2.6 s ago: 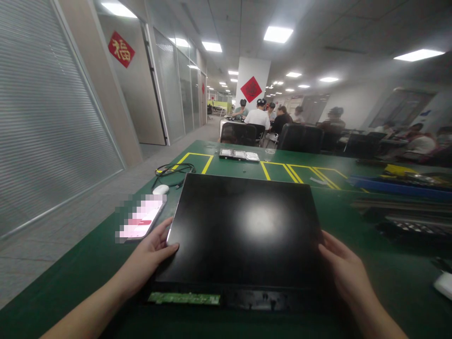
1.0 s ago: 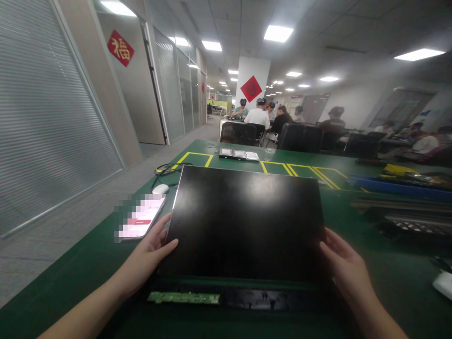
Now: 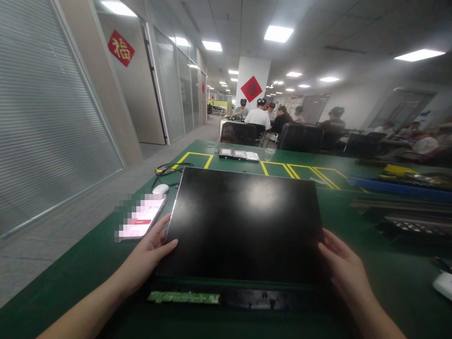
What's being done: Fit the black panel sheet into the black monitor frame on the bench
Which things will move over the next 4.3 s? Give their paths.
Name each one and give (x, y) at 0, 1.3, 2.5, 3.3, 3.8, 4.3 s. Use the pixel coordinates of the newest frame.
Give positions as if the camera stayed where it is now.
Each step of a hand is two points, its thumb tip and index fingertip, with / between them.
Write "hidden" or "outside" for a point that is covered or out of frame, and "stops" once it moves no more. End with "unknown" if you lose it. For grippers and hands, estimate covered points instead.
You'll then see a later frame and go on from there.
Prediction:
left hand: (181, 235)/(177, 212) (182, 237)/(176, 211) (182, 238)/(178, 212) stops

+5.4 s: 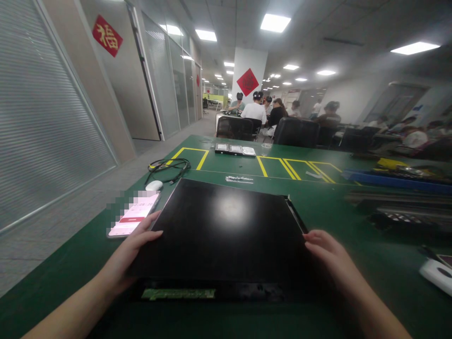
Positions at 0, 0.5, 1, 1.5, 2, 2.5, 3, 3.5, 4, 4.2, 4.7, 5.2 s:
left hand: (169, 228)/(167, 210) (175, 227)/(173, 215) (173, 231)/(173, 216) (179, 237)/(175, 215) (179, 237)/(175, 214) (179, 235)/(176, 215) (178, 234)/(175, 216) (174, 233)/(174, 216) (173, 234)/(172, 215) (174, 234)/(169, 214) (179, 233)/(175, 215) (180, 234)/(173, 214)
right hand: (306, 241)/(308, 237) (306, 241)/(307, 240) (307, 241)/(307, 239) (303, 241)/(302, 241) stops

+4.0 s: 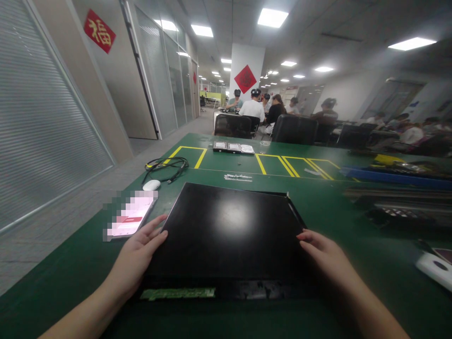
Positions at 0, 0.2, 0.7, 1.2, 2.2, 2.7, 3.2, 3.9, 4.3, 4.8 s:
left hand: (171, 233)/(170, 214) (172, 234)/(167, 214) (177, 233)/(173, 215) (178, 234)/(170, 214) (171, 234)/(171, 220) (171, 241)/(173, 226) (173, 262)/(182, 234) (160, 284)/(172, 265) (159, 286)/(176, 265) (159, 283)/(174, 270)

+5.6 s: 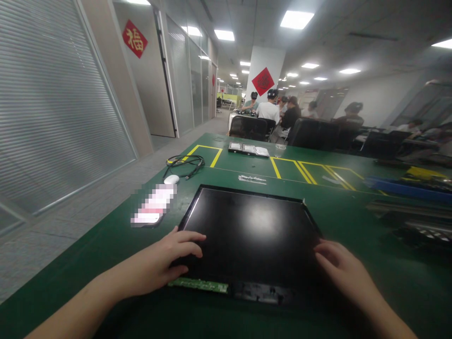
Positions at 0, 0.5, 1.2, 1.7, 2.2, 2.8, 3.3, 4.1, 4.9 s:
left hand: (182, 268)/(200, 263) (188, 258)/(200, 242) (176, 231)/(192, 229) (176, 234)/(184, 236) (176, 234)/(181, 240) (180, 236)/(188, 241) (188, 238)/(192, 226) (181, 225)/(183, 216) (182, 228)/(184, 222)
right hand: (317, 253)/(314, 253) (320, 253)/(315, 254) (320, 253)/(315, 253) (319, 252)/(315, 252) (319, 253)/(314, 252) (327, 253)/(321, 250) (336, 256)/(331, 247) (336, 262)/(329, 254) (336, 264)/(329, 256)

